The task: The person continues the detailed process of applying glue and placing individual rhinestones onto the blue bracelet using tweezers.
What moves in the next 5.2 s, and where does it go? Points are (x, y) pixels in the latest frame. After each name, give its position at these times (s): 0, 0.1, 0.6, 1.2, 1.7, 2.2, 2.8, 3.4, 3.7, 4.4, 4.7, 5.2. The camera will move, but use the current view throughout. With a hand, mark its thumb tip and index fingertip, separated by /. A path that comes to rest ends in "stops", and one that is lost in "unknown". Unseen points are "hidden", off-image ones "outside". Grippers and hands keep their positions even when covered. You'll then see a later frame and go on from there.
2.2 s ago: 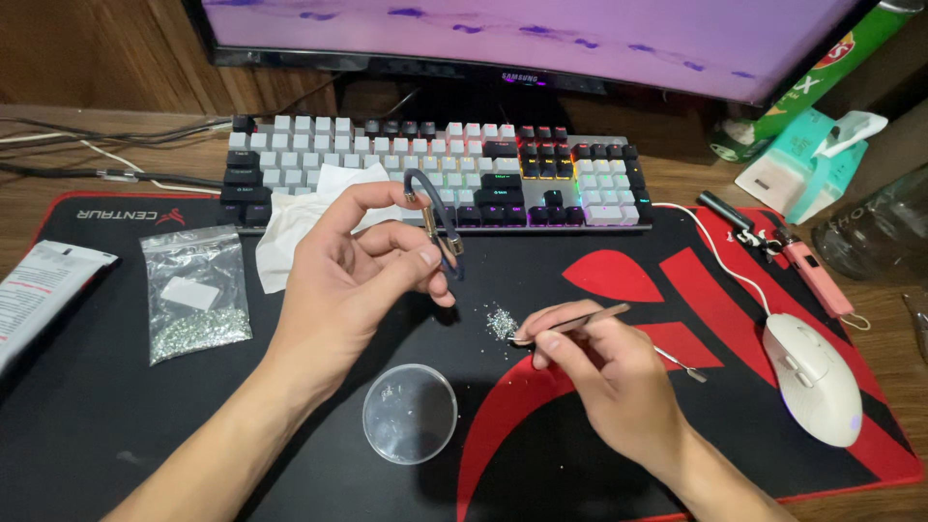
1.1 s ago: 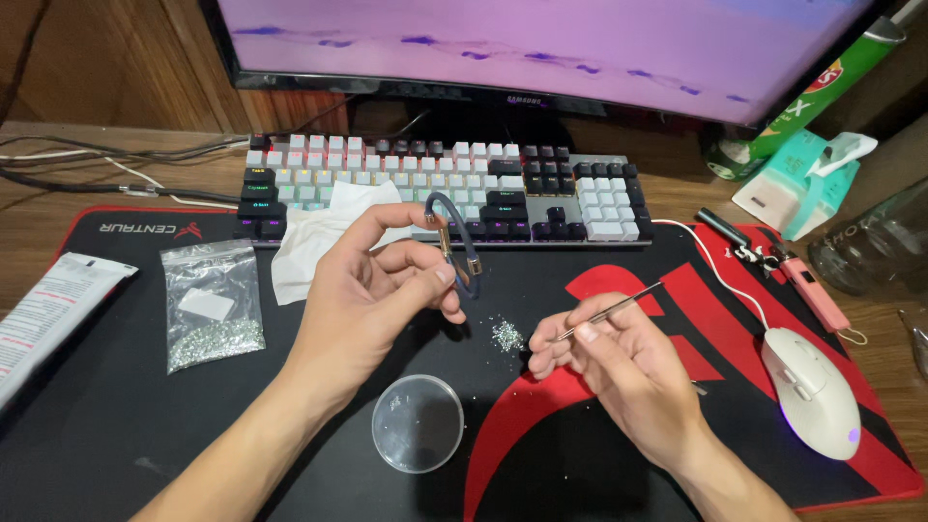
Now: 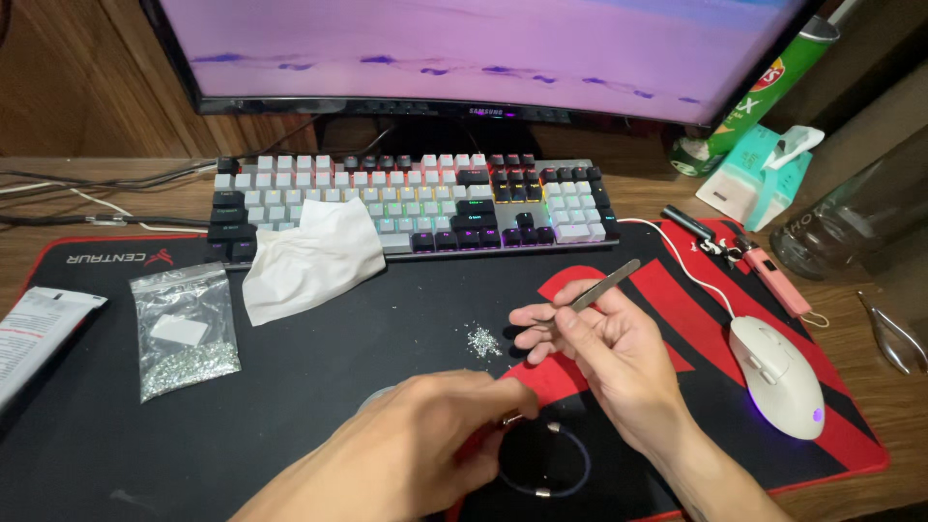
blue bracelet: (544, 457) (538, 457) (531, 458) (524, 461) (524, 461) (524, 461) (524, 461) (524, 461) (524, 461) (524, 461) hidden hidden
metal tweezers: (592, 294) (591, 294) (592, 296) (572, 325) (579, 329) (574, 331) (574, 335) (571, 340) (574, 332) (427, 401) (430, 410) (435, 428)
left hand: (496, 447)/(523, 441) (489, 449)/(508, 447) (495, 460)/(492, 450) (503, 367)/(512, 368) (472, 353)/(482, 370) (466, 315)/(416, 367) (503, 366)/(508, 370) (491, 373)/(490, 380) (384, 277)/(410, 251) (410, 495)/(369, 363) (403, 498)/(372, 367) (406, 497)/(377, 370)
right hand: (562, 314)/(553, 307) (561, 315)/(553, 308) (565, 315)/(554, 308) (546, 351)/(528, 352) (550, 346)/(536, 355) (547, 354)/(531, 354) (544, 357)/(531, 355) (537, 364)/(523, 359) (548, 353)/(532, 343) (402, 412)/(400, 403) (406, 419)/(401, 412) (405, 428)/(403, 417)

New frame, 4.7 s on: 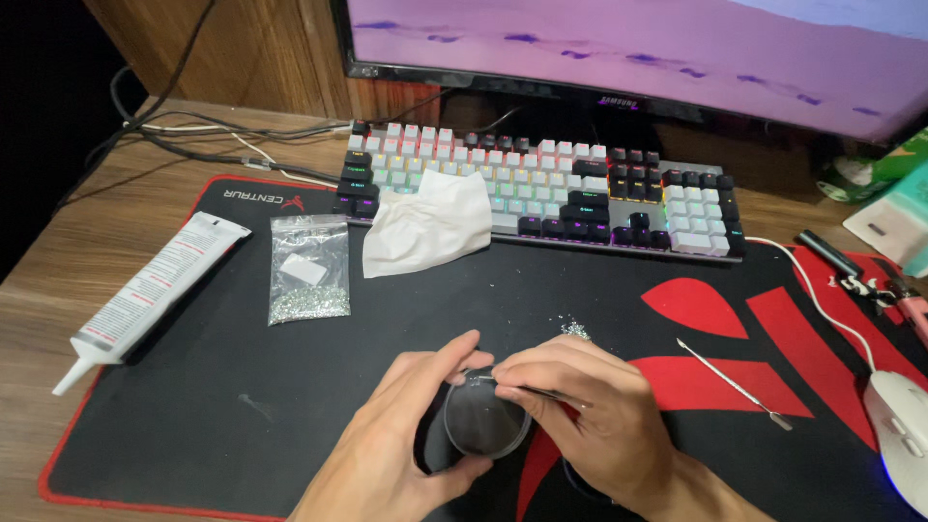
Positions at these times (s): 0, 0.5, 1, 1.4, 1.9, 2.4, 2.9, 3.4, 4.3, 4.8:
metal tweezers: (531, 389) (535, 407) (533, 409) (533, 415) (525, 431) (528, 432) (529, 435) (553, 401) (584, 403) outside
left hand: (484, 466)/(476, 336) (486, 466)/(480, 339) (484, 465)/(483, 341) (484, 467)/(483, 344) (484, 467)/(480, 344) (485, 466)/(480, 345) (484, 467)/(482, 346) (484, 468)/(476, 343) (504, 405)/(499, 423) (364, 344)/(380, 394)
right hand: (506, 392)/(503, 384) (504, 399)/(505, 389) (505, 399)/(506, 390) (507, 404)/(504, 394) (514, 411)/(501, 400) (521, 414)/(506, 403) (510, 407)/(502, 403) (520, 395)/(520, 393) (532, 417)/(530, 419) (847, 283)/(780, 302)

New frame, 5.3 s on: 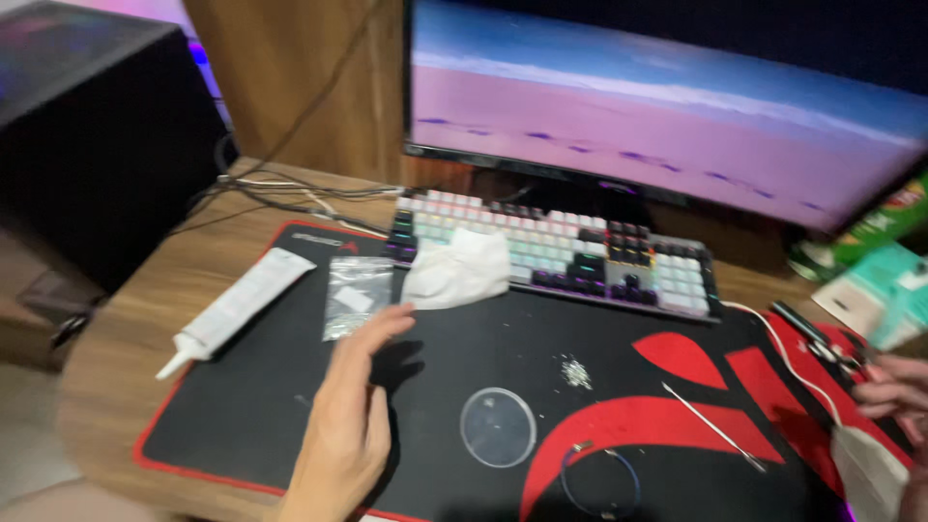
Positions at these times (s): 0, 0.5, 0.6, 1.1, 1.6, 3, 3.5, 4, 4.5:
white glue tube: (246, 302) (250, 309) (203, 295) (565, 306) (605, 298) (620, 303) (577, 362) (569, 362) (566, 362)
white glue tube cap: (170, 367) hidden hidden hidden (493, 313) (454, 301) (464, 291) stops
left hand: (362, 397)/(407, 323) (244, 343)/(226, 320) (195, 336)/(172, 308) (486, 397)/(491, 299) (484, 314)/(462, 334) (450, 276)/(439, 330) (461, 285)/(453, 308) stops
right hand: (924, 410)/(886, 360) (676, 382)/(597, 334) (617, 342)/(545, 364) (535, 301)/(514, 291) (570, 299)/(549, 282) (585, 299)/(562, 280) (515, 380)/(518, 362) (510, 381)/(512, 367) (508, 381)/(510, 367)

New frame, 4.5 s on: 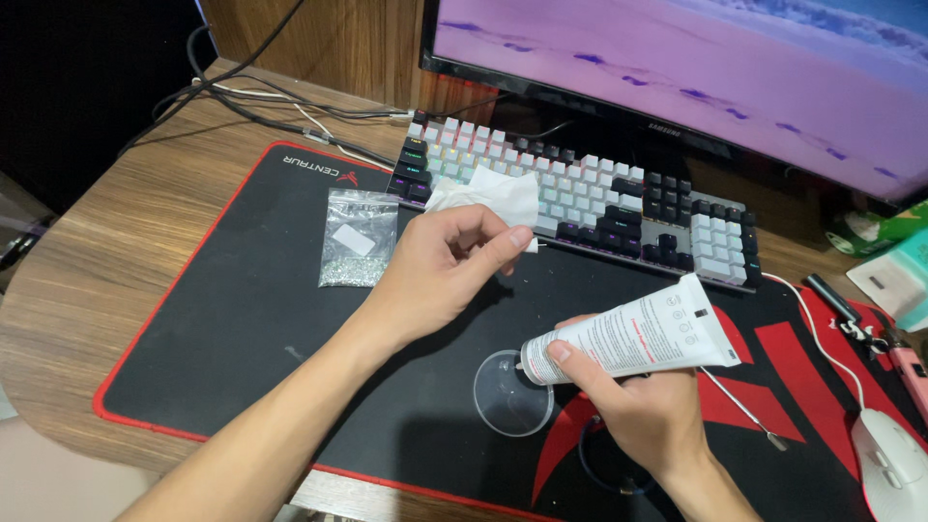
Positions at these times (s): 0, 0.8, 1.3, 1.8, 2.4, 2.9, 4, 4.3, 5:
white glue tube: (632, 335) (631, 335) (634, 335) (687, 318) (736, 307) (750, 314) (746, 318) (749, 318) (720, 320)
white glue tube cap: (529, 245) (530, 247) (531, 248) (536, 251) (562, 282) (563, 284) (562, 284) (563, 284) (567, 297)
left hand: (526, 234)/(508, 269) (528, 236)/(512, 267) (529, 238)/(511, 270) (532, 245)/(518, 266) (549, 283)/(550, 285) (549, 282)/(549, 286) (548, 282)/(548, 286) (550, 283)/(549, 287) (559, 303)/(555, 298)
right hand: (562, 350)/(563, 334) (560, 351)/(557, 338) (561, 351)/(559, 337) (616, 318)/(605, 316) (711, 290)/(678, 306) (718, 297)/(704, 288) (711, 296)/(682, 287) (714, 296)/(691, 291) (669, 304)/(642, 285)

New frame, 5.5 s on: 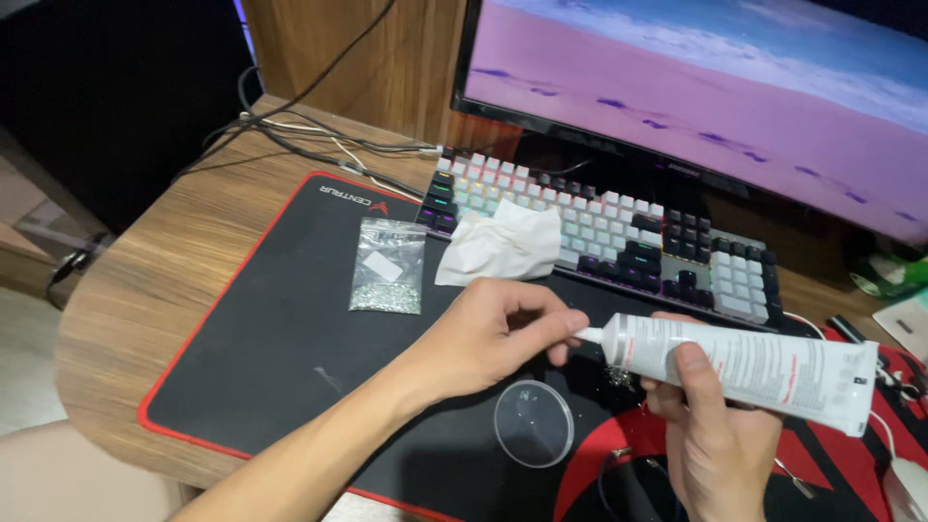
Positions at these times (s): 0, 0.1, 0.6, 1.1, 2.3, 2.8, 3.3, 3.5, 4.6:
blue bracelet: (638, 489) (638, 489) (638, 489) (638, 489) (638, 489) (638, 489) (638, 489) (638, 489) (530, 460)
white glue tube: (740, 365) (740, 366) (757, 396) (769, 378) hidden (265, 332) stops
white glue tube cap: (587, 335) (590, 336) (600, 341) (603, 352) hidden hidden hidden (156, 420) (156, 420)
thin metal pusher tool: (793, 477) (793, 477) (793, 477) (793, 477) (793, 477) (793, 477) (793, 477) (785, 443) (645, 411)
left hand: (583, 320)/(576, 351) (583, 327)/(580, 344) (581, 325)/(580, 355) (568, 350)/(573, 334) unknown
right hand: (687, 342)/(667, 330) (687, 343)/(672, 330) (659, 363)/(660, 331) (664, 348)/(633, 321) (862, 453)/(820, 393) (798, 421)/(799, 386) (772, 422)/(772, 406) (754, 438)/(763, 430) (614, 400)/(594, 365)

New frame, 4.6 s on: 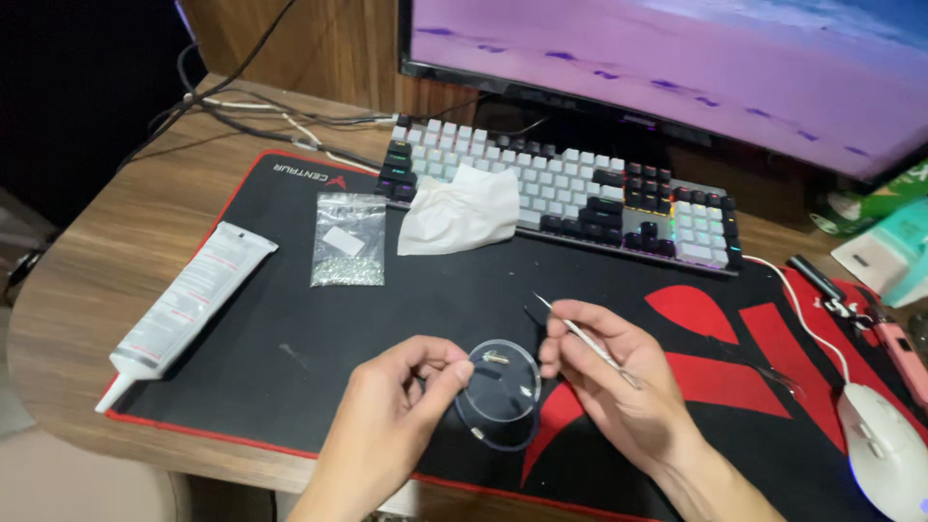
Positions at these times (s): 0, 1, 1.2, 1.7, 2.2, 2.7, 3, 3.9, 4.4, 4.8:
blue bracelet: (496, 403) (496, 406) (496, 406) (497, 407) (497, 408) (497, 408) (496, 407) (443, 360) stops
thin metal pusher tool: (589, 341) (568, 372) (567, 372) (565, 374) (565, 374) (563, 374) (565, 374) (571, 346) (557, 389) (545, 391)
left hand: (465, 365)/(471, 372) (464, 367)/(468, 377) (464, 367)/(469, 379) (463, 369)/(470, 376) (463, 369)/(469, 378) (462, 370)/(470, 377) (462, 368)/(468, 377) (489, 351)/(494, 378) (485, 359)/(497, 383) (484, 362)/(497, 383)
right hand: (572, 340)/(554, 311) (541, 374)/(543, 379) (540, 374)/(540, 377) (539, 375)/(537, 377) (538, 374)/(537, 378) (534, 376)/(535, 379) (537, 376)/(535, 377) (635, 373)/(594, 364) (544, 396)/(542, 386) (540, 400)/(538, 386)

